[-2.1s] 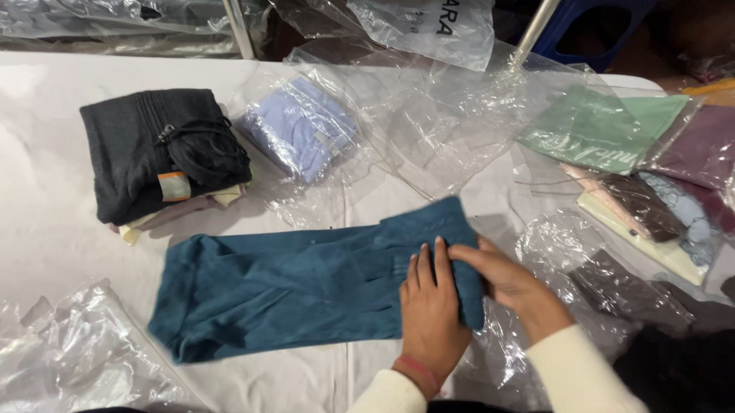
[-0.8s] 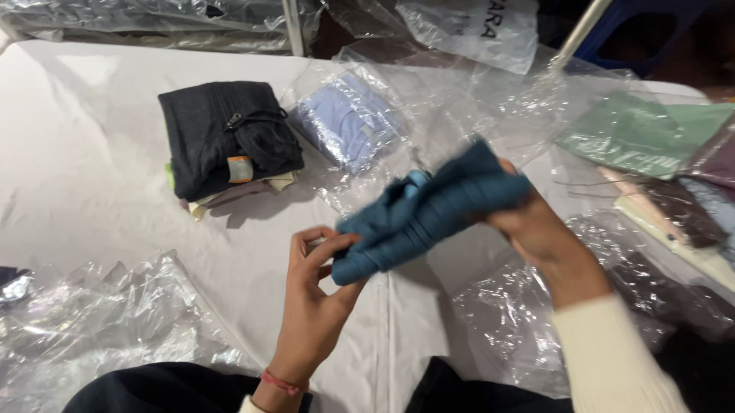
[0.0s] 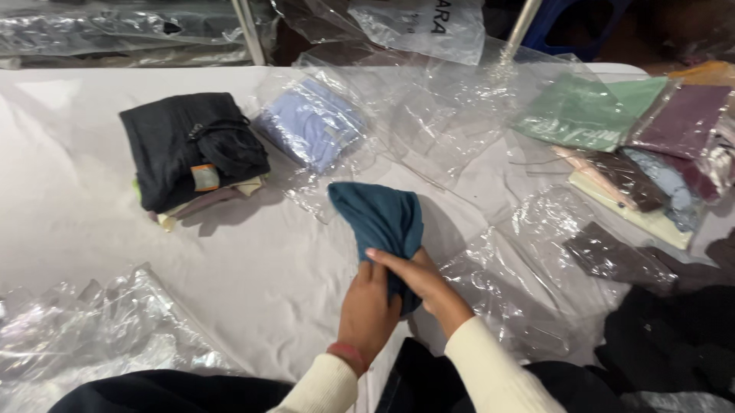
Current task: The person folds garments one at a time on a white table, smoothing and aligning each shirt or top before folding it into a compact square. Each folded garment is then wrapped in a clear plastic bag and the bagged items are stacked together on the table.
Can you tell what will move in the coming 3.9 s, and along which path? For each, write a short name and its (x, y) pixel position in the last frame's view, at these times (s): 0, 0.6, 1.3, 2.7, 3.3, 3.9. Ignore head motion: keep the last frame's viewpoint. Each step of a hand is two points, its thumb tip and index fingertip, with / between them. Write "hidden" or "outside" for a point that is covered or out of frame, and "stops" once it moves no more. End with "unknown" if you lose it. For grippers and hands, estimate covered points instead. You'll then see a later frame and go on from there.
teal garment: (385, 235) (506, 223) (514, 270) (395, 234) (396, 228) (397, 215)
clear plastic bag: (526, 275) (484, 298) (380, 228) (403, 241) (397, 236) (398, 221)
left hand: (395, 295)/(379, 259) (419, 296)/(418, 295) (408, 273)/(389, 241) (347, 261)/(363, 267) (342, 247)/(366, 258) (344, 269)/(336, 253)
right hand: (375, 261)/(379, 250) (521, 241)/(510, 221) (532, 297)/(528, 259) (387, 251)/(437, 219) (377, 261)/(406, 222) (415, 304)/(444, 271)

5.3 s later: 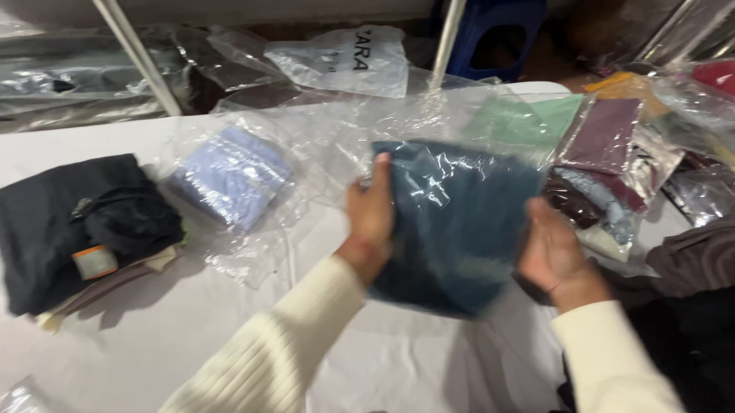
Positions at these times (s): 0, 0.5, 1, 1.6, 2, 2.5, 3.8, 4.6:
teal garment: (448, 227) (518, 239) (524, 241) stops
black zip hoodie: (83, 227) (83, 227) (83, 227) (95, 222) (104, 210) (98, 209) (346, 281) (369, 281)
clear plastic bag: (450, 220) (518, 234) (524, 237) stops
clear plastic bag: (356, 149) (377, 178) (320, 275) (346, 282) (353, 290) stops
left hand: (385, 159)/(381, 179) (391, 253)/(382, 216) (407, 395)/(412, 382) (178, 253)/(150, 204) (148, 252)/(133, 201) (107, 209)/(104, 216) (314, 326)/(298, 337) (377, 385)/(372, 330)
right hand: (539, 195)/(498, 192) (479, 229)/(500, 199) (331, 311)/(358, 252) (274, 294)/(281, 263) (210, 301)/(219, 279) (210, 272)/(204, 276) (377, 306)/(384, 283) (376, 307)/(385, 281)

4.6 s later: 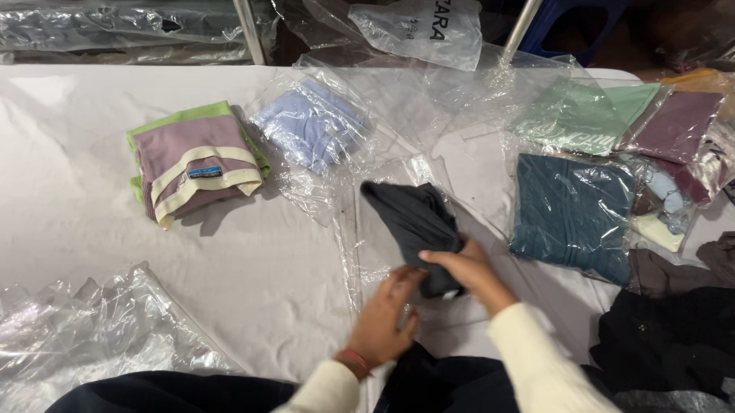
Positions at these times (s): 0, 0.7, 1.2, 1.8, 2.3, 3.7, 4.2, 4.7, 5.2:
black zip hoodie: (419, 233) (435, 296) (468, 274) (436, 251) (423, 236) (412, 245) (424, 240) (611, 202) (588, 214)
clear plastic bag: (396, 247) (421, 221) (404, 211) (426, 234) (425, 249) (411, 245) (423, 240) (610, 203) (588, 216)
left hand: (420, 318)/(420, 273) (399, 247)/(411, 234) (427, 254)/(448, 233) (459, 269)/(486, 247) (409, 287)/(416, 278) (365, 272)/(363, 284) (363, 266)/(388, 240) (544, 143)/(506, 135) (318, 218)/(305, 192)
right hand: (424, 255)/(432, 238) (470, 322)/(477, 292) (473, 309)/(499, 270) (446, 303)/(462, 271) (409, 292)/(443, 250) (476, 266)/(471, 285) (483, 251)/(478, 249) (648, 201)/(671, 185) (443, 225)/(456, 189)

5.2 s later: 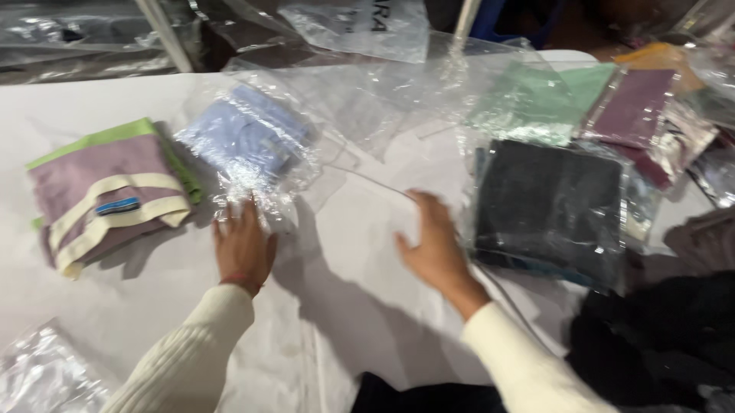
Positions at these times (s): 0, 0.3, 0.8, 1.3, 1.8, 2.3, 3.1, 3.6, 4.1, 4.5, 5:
mauve top with cream trim: (109, 197) (109, 197) (109, 197) (109, 197) (112, 192) (192, 150) (320, 245) (315, 259) (327, 261) (408, 251) (379, 317)
clear plastic bag: (250, 161) (288, 263) (355, 266) (340, 236) (310, 255) (308, 248) (367, 267) (367, 267) (367, 267) (372, 262) (338, 230)
left hand: (269, 237)/(252, 210) (350, 258)/(341, 256) (322, 277)/(297, 232) (264, 250)/(228, 228) (168, 220)/(160, 176) (200, 200)/(206, 177) (318, 280)/(291, 267) (287, 314)/(281, 296) (347, 331)/(344, 308) (331, 346)/(349, 296) (332, 263)/(346, 242)
right hand: (401, 235)/(411, 194) (344, 291)/(349, 256) (406, 255)/(405, 247) (325, 279)/(322, 244) (286, 284)/(296, 267) (308, 233)/(303, 237) (328, 260)/(352, 245) (320, 291)/(370, 236) (328, 280)/(347, 248) (412, 270)/(414, 251) (400, 332)/(391, 298)

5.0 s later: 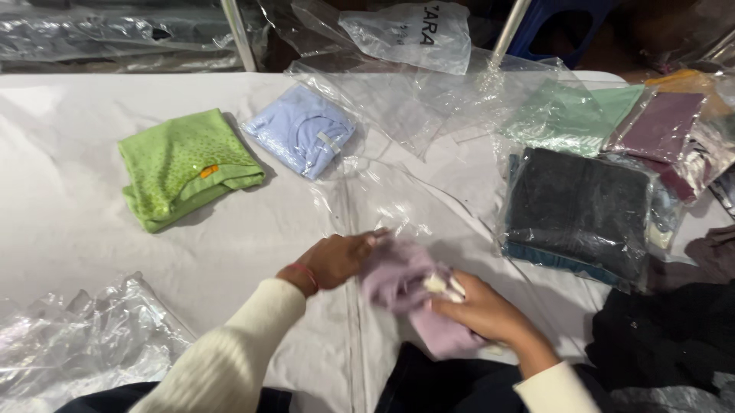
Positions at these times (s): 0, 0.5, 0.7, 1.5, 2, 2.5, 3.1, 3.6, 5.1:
mauve top with cream trim: (416, 295) (386, 220) (392, 230) (388, 233) (379, 221) (376, 225) (373, 230) (559, 201) (585, 216)
clear plastic bag: (379, 218) (386, 234) (392, 249) (395, 250) (379, 244) (380, 242) (372, 231) (557, 200) (583, 216)
left hand: (376, 244)/(386, 229) (411, 309)/(439, 279) (388, 338)/(418, 304) (332, 256)/(353, 271) (365, 228)/(385, 207) (334, 303)/(343, 287) (330, 277)/(351, 247) (498, 115)/(469, 122) (109, 350)/(119, 329)
right hand: (433, 310)/(424, 282) (390, 250)/(421, 218) (388, 244)/(424, 214) (363, 282)/(378, 234) (387, 261)/(367, 259) (460, 303)/(415, 274) (418, 244)/(428, 242) (630, 195)/(610, 165) (157, 375)/(186, 354)

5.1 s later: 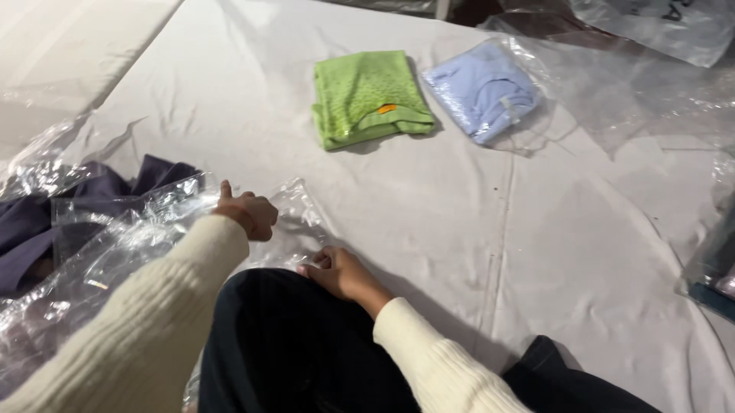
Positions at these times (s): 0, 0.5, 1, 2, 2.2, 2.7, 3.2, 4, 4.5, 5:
lime green top: (367, 98) (367, 98) (367, 98) (367, 98) (367, 98) (368, 99) (378, 153) (538, 192) (586, 346) (549, 357)
clear plastic bag: (258, 229) (265, 228) (313, 164) (503, 217) (517, 206) (538, 213) (538, 213) (538, 213) (510, 204) (500, 191)
left hand: (266, 233)/(273, 221) (227, 222)/(220, 178) (367, 169)/(381, 151) (457, 294)/(413, 245) (465, 273)/(427, 248) (352, 115)/(354, 130) (348, 179)/(357, 183) (448, 193)/(462, 179) (483, 285)/(510, 250) (495, 255)/(506, 238)
right hand: (300, 267)/(318, 261) (312, 270)/(315, 259) (365, 210)/(375, 196) (503, 257)/(526, 223) (475, 275)/(494, 240) (440, 189)/(436, 188) (431, 163)/(413, 180) (512, 208)/(507, 209) (570, 370)/(589, 329) (555, 368)/(537, 340)

